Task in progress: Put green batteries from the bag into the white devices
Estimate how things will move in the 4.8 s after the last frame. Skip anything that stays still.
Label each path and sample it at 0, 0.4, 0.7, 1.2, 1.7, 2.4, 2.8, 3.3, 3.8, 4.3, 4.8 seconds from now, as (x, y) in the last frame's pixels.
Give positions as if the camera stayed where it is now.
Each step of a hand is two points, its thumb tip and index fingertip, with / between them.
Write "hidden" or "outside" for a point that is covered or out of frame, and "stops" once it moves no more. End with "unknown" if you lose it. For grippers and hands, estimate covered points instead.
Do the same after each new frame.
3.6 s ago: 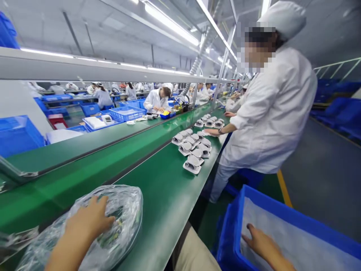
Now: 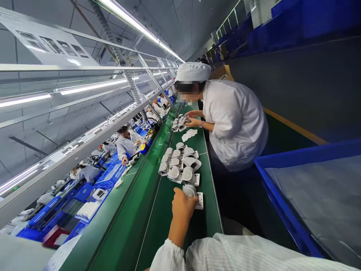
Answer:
white device: (192, 195) (121, 250) outside (148, 254) (150, 256) (148, 254) (145, 255) (150, 256) (149, 259) (151, 258) (152, 259)
green battery: hidden hidden hidden (137, 259) (145, 252) (145, 253) (142, 255) (143, 256) (144, 258) (144, 255) hidden
green battery: hidden hidden hidden hidden hidden hidden (141, 250) (144, 252) (147, 254) stops
left hand: (193, 198)/(184, 193) (115, 253)/(123, 242) (115, 269)/(117, 267) (119, 270)/(133, 263) (133, 257)/(132, 263) (127, 260)/(131, 263) (123, 265)/(130, 264) (131, 258)/(133, 259) (128, 261)/(132, 261) (127, 263)/(138, 256) (131, 262)/(140, 261)

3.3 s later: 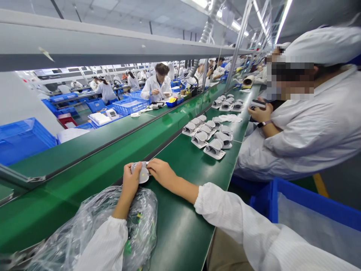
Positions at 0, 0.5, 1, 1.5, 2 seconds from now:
left hand: (139, 162)/(135, 165) (137, 162)/(133, 165) (137, 162)/(140, 166) (140, 163)/(141, 168) (139, 162)/(140, 169)
right hand: (147, 169)/(144, 171) (146, 178)/(144, 177) (148, 176)/(147, 173) stops

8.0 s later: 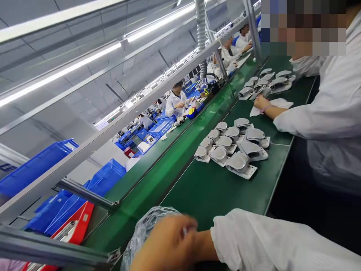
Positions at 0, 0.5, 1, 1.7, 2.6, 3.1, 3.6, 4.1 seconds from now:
white device: (202, 154) (202, 154) (187, 188) (154, 215) (160, 220) stops
green battery: hidden hidden hidden (168, 205) (169, 212) (170, 211) (168, 216) hidden
green battery: hidden hidden hidden hidden hidden hidden (173, 205) (166, 213)
left hand: (189, 213)/(189, 207) (203, 153)/(197, 156) (192, 195)/(182, 191) (158, 213)/(151, 212) (163, 219)/(161, 207) stops

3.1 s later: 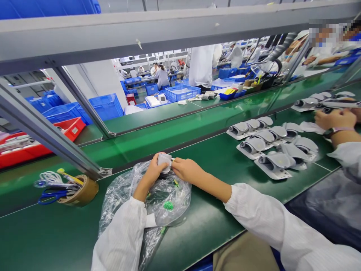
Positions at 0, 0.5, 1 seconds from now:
green battery: hidden (181, 157) (173, 160)
right hand: (172, 169)/(172, 170) (180, 159)/(175, 154) (173, 164)/(170, 162)

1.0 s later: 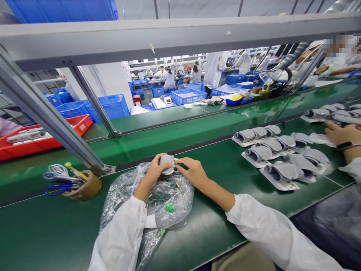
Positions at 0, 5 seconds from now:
left hand: (172, 163)/(167, 155) (188, 143)/(192, 138)

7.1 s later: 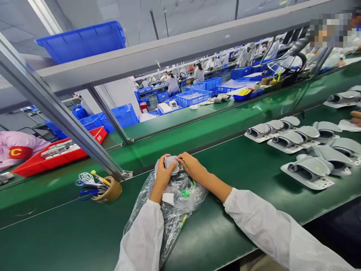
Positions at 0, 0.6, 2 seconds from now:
right hand: (179, 160)/(176, 160) (179, 163)/(178, 164) (180, 162)/(183, 172)

